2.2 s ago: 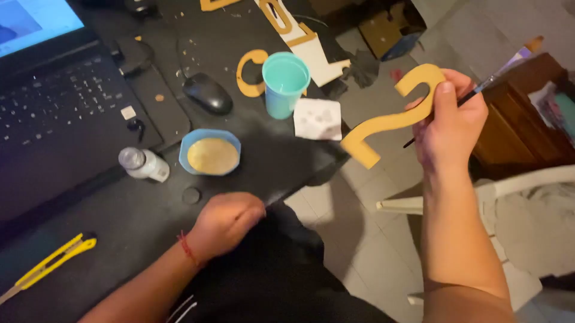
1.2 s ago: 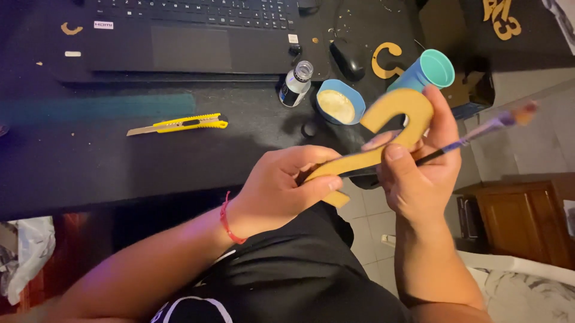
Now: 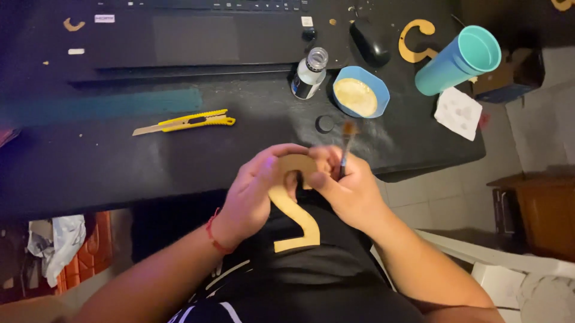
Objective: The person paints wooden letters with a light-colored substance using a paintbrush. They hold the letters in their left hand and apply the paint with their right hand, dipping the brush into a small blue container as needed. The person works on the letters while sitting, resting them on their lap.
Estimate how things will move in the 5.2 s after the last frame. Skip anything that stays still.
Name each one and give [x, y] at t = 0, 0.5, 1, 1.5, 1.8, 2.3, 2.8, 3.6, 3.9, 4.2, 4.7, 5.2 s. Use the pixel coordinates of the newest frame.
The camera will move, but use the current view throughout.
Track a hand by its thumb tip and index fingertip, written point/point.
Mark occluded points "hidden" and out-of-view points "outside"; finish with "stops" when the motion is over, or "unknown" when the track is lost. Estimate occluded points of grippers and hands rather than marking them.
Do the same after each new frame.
wooden number 2 cutout: [287, 205] [291, 188] [333, 143] [348, 141] [350, 141] [354, 139] [351, 143] [291, 145] [281, 135] [277, 138] [271, 136] [262, 136]
black-handled paintbrush: [343, 169] [502, 128] [420, 54] [430, 60] [432, 56] [424, 56] [440, 64] [419, 158] [396, 177] [390, 178] [379, 216] [387, 218]
left hand: [274, 155]/[303, 146] [270, 133]/[311, 136] [350, 132]/[349, 97] [358, 125]/[354, 108] [359, 125]/[356, 120] [362, 121]/[361, 116] [353, 122]/[361, 109] [287, 141]/[319, 148] [275, 128]/[296, 122] [270, 127]/[291, 124] [247, 117]/[282, 119] [229, 125]/[256, 111]
right hand: [307, 173]/[308, 157] [474, 143]/[457, 121] [390, 64]/[384, 63] [402, 69]/[395, 71] [406, 62]/[400, 63] [405, 67]/[399, 75] [436, 56]/[432, 65] [425, 163]/[422, 155] [386, 178]/[386, 171] [370, 177]/[371, 169] [362, 205]/[363, 197] [370, 206]/[369, 197]

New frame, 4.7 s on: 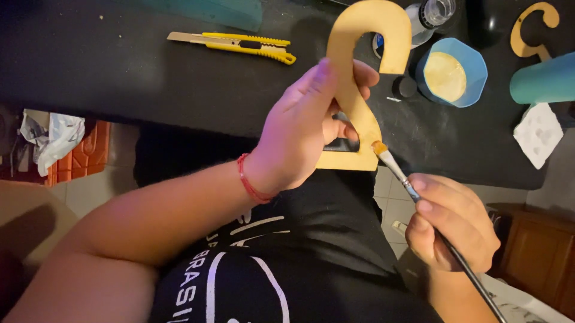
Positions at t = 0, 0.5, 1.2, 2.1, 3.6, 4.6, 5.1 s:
wooden number 2 cutout: [349, 97] [344, 95] [360, 95] [356, 98] [356, 100] [349, 108] [350, 110]
black-handled paintbrush: [440, 235] [450, 241] [469, 246] [553, 269] outside [520, 269] [510, 282]
left hand: [329, 62]/[370, 80] [308, 66]/[347, 58] [321, 103]/[344, 67] [308, 110]/[327, 71] [301, 103]/[330, 73] [298, 115]/[328, 86] [298, 118]/[329, 83]
right hand: [422, 214]/[425, 205] [433, 220]/[433, 208] [452, 225]/[450, 209] [528, 248]/[531, 232] outside [488, 236]/[482, 223] [470, 257]/[458, 238]

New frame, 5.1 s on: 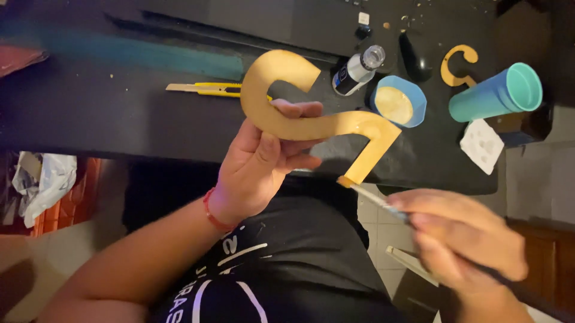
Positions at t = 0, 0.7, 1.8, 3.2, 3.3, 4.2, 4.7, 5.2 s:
wooden number 2 cutout: [311, 127] [315, 127] [306, 132] [297, 124] stops
black-handled paintbrush: [449, 247] [451, 244] [459, 232] [391, 188] [397, 182] [376, 189] [417, 197] [369, 202]
left hand: [272, 135]/[294, 110] [278, 132]/[300, 113] [269, 141]/[292, 115] [282, 119]/[293, 115] [283, 120]/[291, 117] [282, 116]/[287, 117] [280, 112]/[287, 111] [285, 115]/[294, 118]
right hand: [418, 232]/[409, 220] [415, 221]/[416, 211] [427, 212]/[440, 211] [366, 175]/[367, 177] [379, 175]/[371, 171] [355, 171]/[354, 173] [398, 191]/[397, 185] [347, 178]/[343, 175]

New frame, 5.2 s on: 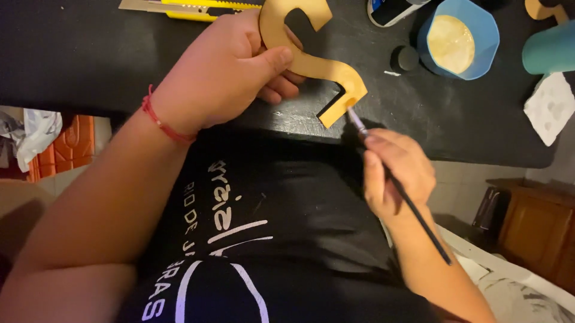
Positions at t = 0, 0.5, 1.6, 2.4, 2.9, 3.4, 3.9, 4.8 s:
wooden number 2 cutout: [311, 66] [313, 67] [314, 67] [315, 68] [313, 68] [313, 68] [302, 131] [319, 145]
black-handled paintbrush: [397, 184] [434, 164] [381, 195] [443, 187] [441, 167] [502, 173] [442, 238] [437, 212]
left hand: [292, 54]/[305, 61] [291, 53]/[300, 52] [291, 53]/[308, 63] [290, 54]/[302, 57] [289, 54]/[300, 53] [289, 50]/[295, 51] [314, 54]/[313, 95] [352, 65]/[322, 106]
right hand: [372, 150]/[366, 144] [404, 130]/[394, 127] [350, 164]/[348, 156] [409, 155]/[401, 151] [409, 141]/[403, 131] [478, 159]/[468, 147] [444, 260]/[437, 226] [457, 232]/[457, 210]

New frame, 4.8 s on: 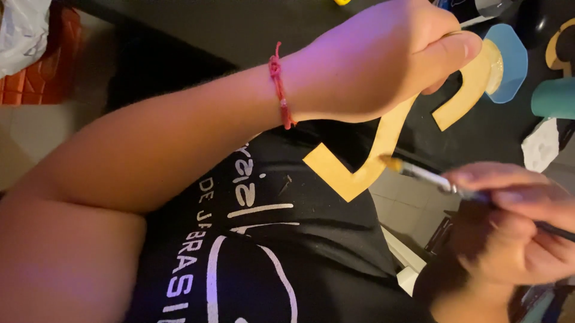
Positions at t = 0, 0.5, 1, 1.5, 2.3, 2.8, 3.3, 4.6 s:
wooden number 2 cutout: [395, 117] [396, 120] [391, 121] [394, 134] [383, 154] [384, 155] [380, 152] [385, 151]
black-handled paintbrush: [490, 201] [467, 240] [465, 232] [492, 219] [414, 232] [467, 192] [408, 245] [428, 239]
left hand: [464, 41]/[415, 77] [471, 39]/[423, 83] [464, 40]/[416, 86] [471, 60]/[416, 102] [471, 90]/[410, 113] [466, 97]/[420, 134] [457, 90]/[413, 137] [459, 93]/[420, 154]
right hand: [514, 219]/[507, 203] [451, 238]/[449, 228] [454, 245]/[460, 232] [503, 245]/[503, 227] [417, 258]/[420, 247] [478, 227]/[469, 182] [410, 292]/[428, 270] [434, 274]/[437, 245]

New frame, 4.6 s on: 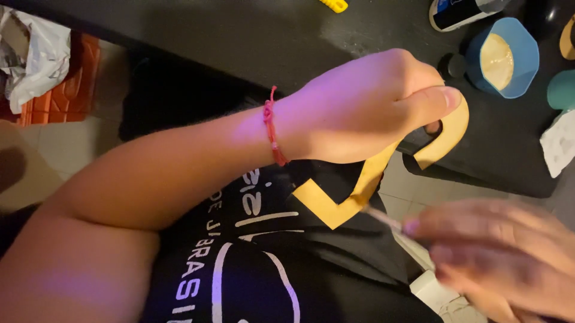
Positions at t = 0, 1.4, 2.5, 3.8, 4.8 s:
wooden number 2 cutout: [382, 159] [382, 127] [382, 90] [388, 60] [375, 89]
black-handled paintbrush: [431, 246] [395, 266] [420, 236] [369, 215] [537, 229]
left hand: [452, 98]/[416, 161] [445, 47]/[418, 111] outside/[431, 60] outside outside/[360, 50]
right hand: [440, 282]/[440, 252] [395, 292]/[408, 278] [421, 248]/[416, 228] [356, 236]/[369, 220] [574, 272]/[547, 248]

